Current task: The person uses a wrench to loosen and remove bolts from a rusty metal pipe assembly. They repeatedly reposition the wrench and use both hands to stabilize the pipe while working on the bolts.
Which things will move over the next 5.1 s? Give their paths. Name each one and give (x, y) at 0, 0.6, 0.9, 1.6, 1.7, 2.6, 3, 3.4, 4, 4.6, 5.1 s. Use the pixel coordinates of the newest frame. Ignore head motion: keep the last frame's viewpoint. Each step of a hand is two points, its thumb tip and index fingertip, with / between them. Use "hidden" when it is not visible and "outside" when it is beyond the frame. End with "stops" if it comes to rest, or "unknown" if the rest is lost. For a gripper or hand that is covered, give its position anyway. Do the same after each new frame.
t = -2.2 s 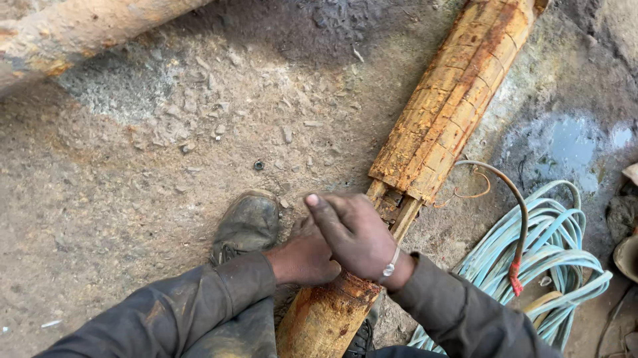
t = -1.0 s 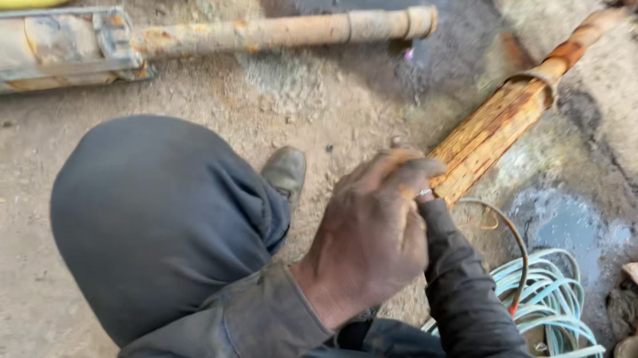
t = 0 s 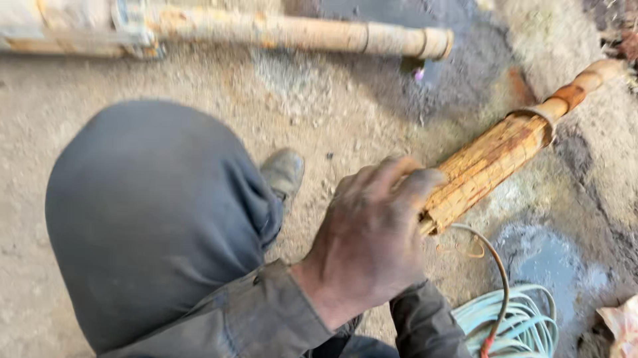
steel open-ended wrench: hidden hidden (369, 221) (375, 227) (367, 222) (395, 255) (418, 279) (438, 280) (383, 202) (459, 290) (399, 192)
left hand: (414, 214)/(427, 176) (384, 230)/(390, 197) (373, 250)/(381, 218) (291, 130)/(314, 143) (296, 88)/(326, 98) (368, 117)/(377, 96) (368, 173)/(370, 171) (362, 232)/(363, 227) (357, 244)/(348, 229) (361, 240)/(351, 224) (414, 192)/(416, 196)
right hand: (360, 203)/(352, 208) (365, 213)/(374, 215) (369, 222)/(385, 236) (365, 242)/(372, 230) (362, 241)/(367, 229) (384, 264)/(385, 263) (446, 286)/(423, 301) (454, 284)/(430, 298) (371, 205)/(380, 219) (490, 293)/(453, 300) (402, 245)/(402, 242)

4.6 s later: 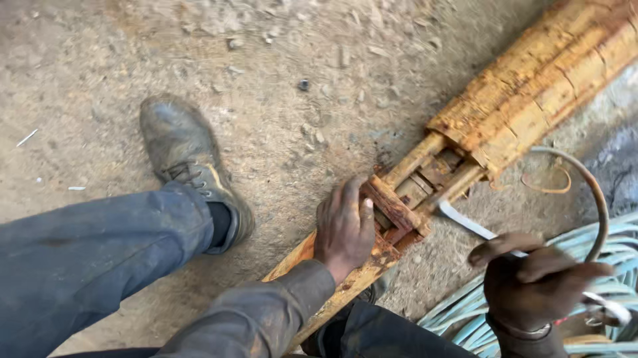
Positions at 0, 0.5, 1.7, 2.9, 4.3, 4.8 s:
steel open-ended wrench: (528, 261) (402, 138) (422, 271) (436, 223) (515, 272) (506, 270)
left hand: (369, 199)/(356, 174) (431, 132)/(440, 136) (364, 232)/(352, 220) (362, 214)/(349, 192) (380, 213)/(364, 212) (385, 211)/(371, 211)
right hand: (588, 269)/(517, 274) (423, 214)/(428, 200) (470, 276)/(464, 261) (405, 212)/(411, 217) (481, 236)/(460, 226) (477, 238)/(456, 227)

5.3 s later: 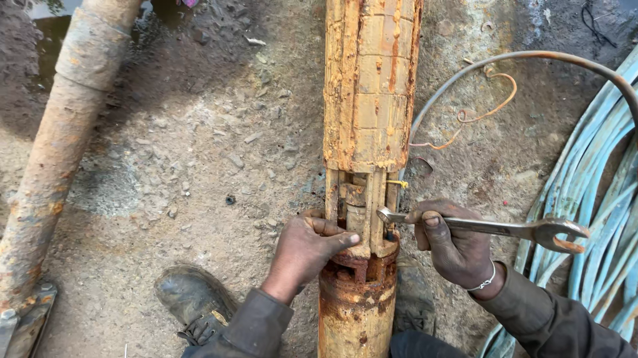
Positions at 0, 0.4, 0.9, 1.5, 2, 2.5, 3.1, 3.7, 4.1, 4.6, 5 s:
steel open-ended wrench: (483, 227) (486, 232) (484, 234) (487, 230) (475, 239) (277, 211) (438, 205) (381, 264) (436, 226) (506, 173) (502, 226)
left hand: (356, 242)/(348, 247) (354, 241)/(349, 241) (354, 242)/(344, 235) (352, 241)/(360, 238) (346, 238)/(341, 230) (336, 281)/(318, 258) (341, 277)/(321, 255) (339, 280)/(319, 257) (339, 272)/(321, 247) (351, 238)/(351, 231) (357, 236)/(349, 235)
right hand: (431, 217)/(413, 218) (432, 219)/(414, 220) (429, 222)/(412, 222) (433, 220)/(415, 220) (406, 229)/(392, 224) (297, 220)/(321, 224) (397, 194)/(411, 213) (335, 262)/(361, 254) (407, 227)/(393, 230) (514, 173)/(486, 187) (442, 217)/(415, 214)

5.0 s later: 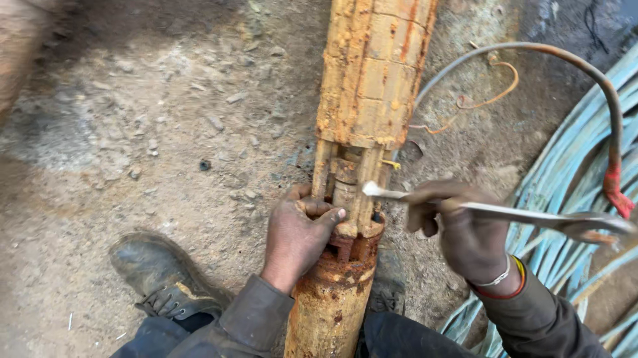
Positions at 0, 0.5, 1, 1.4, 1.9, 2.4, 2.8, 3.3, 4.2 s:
steel open-ended wrench: (498, 212) (276, 170) (415, 231) (414, 182) (303, 262) (405, 245) (297, 276) (291, 276) (393, 235)
left hand: (338, 215)/(330, 213) (330, 240)/(331, 195) (333, 244)/(336, 201) (334, 239)/(334, 190) (332, 237)/(336, 203) (336, 234)/(335, 190) (335, 214)/(335, 190) (332, 224)/(334, 200) (336, 230)/(330, 212)
right hand: (441, 199)/(410, 195) (294, 201)/(310, 198) (402, 231)/(380, 233) (391, 182)/(376, 198) (309, 252)/(320, 233) (377, 231)/(369, 235) (308, 267)/(305, 246) (299, 269)/(301, 247) (352, 227)/(348, 225)

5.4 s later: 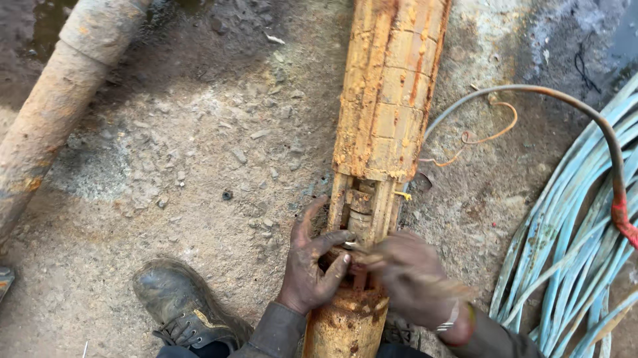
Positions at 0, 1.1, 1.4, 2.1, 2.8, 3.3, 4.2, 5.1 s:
steel open-ended wrench: (409, 271) (345, 223) (388, 274) (404, 237) (351, 271) (358, 268) (333, 275) (416, 233)
left hand: (351, 265)/(349, 237) (348, 255)/(349, 233) (346, 260)/(350, 236) (356, 257)/(351, 229) (361, 266)/(352, 223) (346, 260)/(341, 236) (349, 253)/(346, 224) (350, 263)/(349, 237)
right hand: (368, 261)/(365, 260) (337, 239)/(333, 228) (377, 277)/(368, 263) (383, 237)/(374, 244) (342, 273)/(341, 246) (357, 273)/(346, 255) (335, 262)/(334, 255) (407, 230)/(390, 240)

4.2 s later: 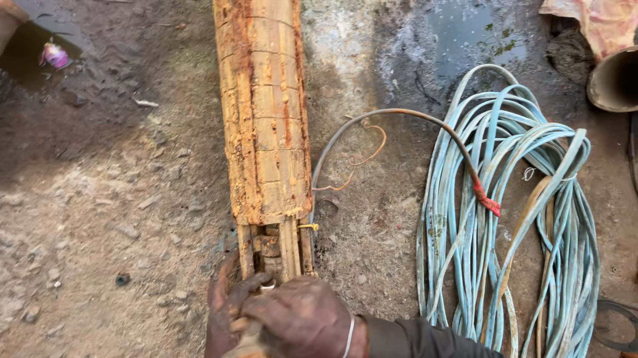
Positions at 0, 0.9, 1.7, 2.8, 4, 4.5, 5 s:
steel open-ended wrench: (254, 328) (330, 257) (234, 337) (346, 263) (230, 258) (247, 284) (356, 264)
left hand: (274, 297)/(266, 267) (276, 307)/(270, 280) (244, 283)/(266, 267) (272, 286)/(273, 261) (258, 283)/(257, 250) (258, 280)/(260, 253) (267, 289)/(278, 264)
right hand: (254, 314)/(252, 307) (322, 257)/(310, 271) (244, 323)/(242, 311) (339, 254)/(326, 257) (231, 279)/(248, 272) (250, 290)/(262, 284) (367, 264)/(347, 273)

